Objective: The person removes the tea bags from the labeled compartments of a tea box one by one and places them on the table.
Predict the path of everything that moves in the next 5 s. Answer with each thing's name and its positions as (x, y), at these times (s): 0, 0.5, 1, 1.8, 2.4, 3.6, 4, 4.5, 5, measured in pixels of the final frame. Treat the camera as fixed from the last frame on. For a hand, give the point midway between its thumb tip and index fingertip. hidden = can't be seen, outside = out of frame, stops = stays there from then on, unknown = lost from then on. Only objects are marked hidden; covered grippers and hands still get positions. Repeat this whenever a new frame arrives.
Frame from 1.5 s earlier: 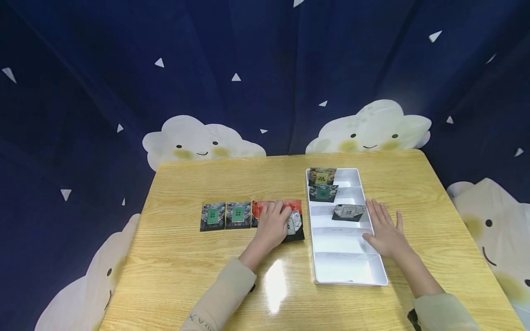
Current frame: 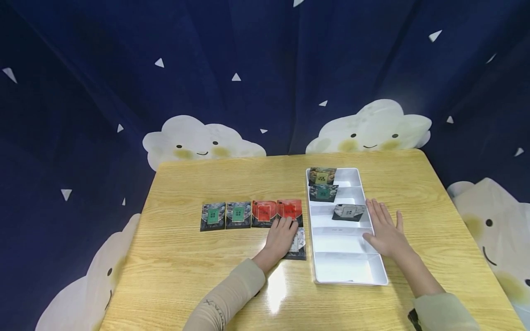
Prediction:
gray tea bag packet: (348, 212) (348, 212) (348, 212) (348, 212) (353, 213) (343, 204) (317, 209) (281, 225) (263, 237)
left hand: (295, 228) (297, 225) (317, 207) (348, 205) (350, 203) (334, 196) (307, 202) (274, 215) (262, 225)

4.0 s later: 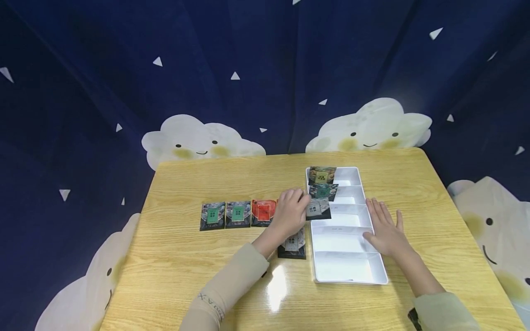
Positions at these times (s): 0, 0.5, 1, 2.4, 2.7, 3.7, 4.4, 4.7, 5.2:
gray tea bag packet: (317, 209) (280, 224) (263, 236) (265, 242) (265, 242) hidden (261, 242) stops
left hand: (307, 201) (274, 215) (262, 225) (262, 228) (262, 227) (308, 189) (330, 184) stops

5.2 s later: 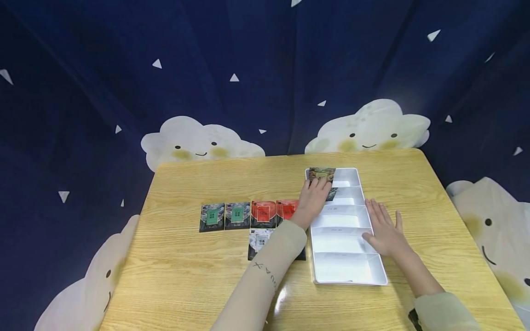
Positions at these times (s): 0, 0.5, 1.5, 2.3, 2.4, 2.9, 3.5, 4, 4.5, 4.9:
green tea bag packet: (330, 194) (332, 194) (281, 206) (235, 236) (236, 240) (237, 246) (237, 246) (238, 246) (231, 244) (231, 244)
left hand: (328, 188) (327, 188) (279, 199) (237, 225) (237, 227) (236, 231) (237, 231) (239, 229) (253, 209) (286, 190)

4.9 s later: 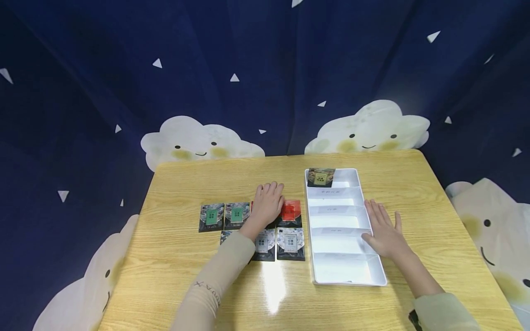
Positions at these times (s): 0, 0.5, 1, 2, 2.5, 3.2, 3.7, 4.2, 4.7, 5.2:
yellow tea bag packet: (320, 177) (320, 177) (320, 177) (328, 181) (329, 178) (325, 187) (291, 201) (249, 219) (208, 241) (207, 248)
left hand: (285, 191) (310, 175) (321, 172) (322, 179) (323, 175) (316, 180) (283, 193) (241, 213) (203, 232) (202, 236)

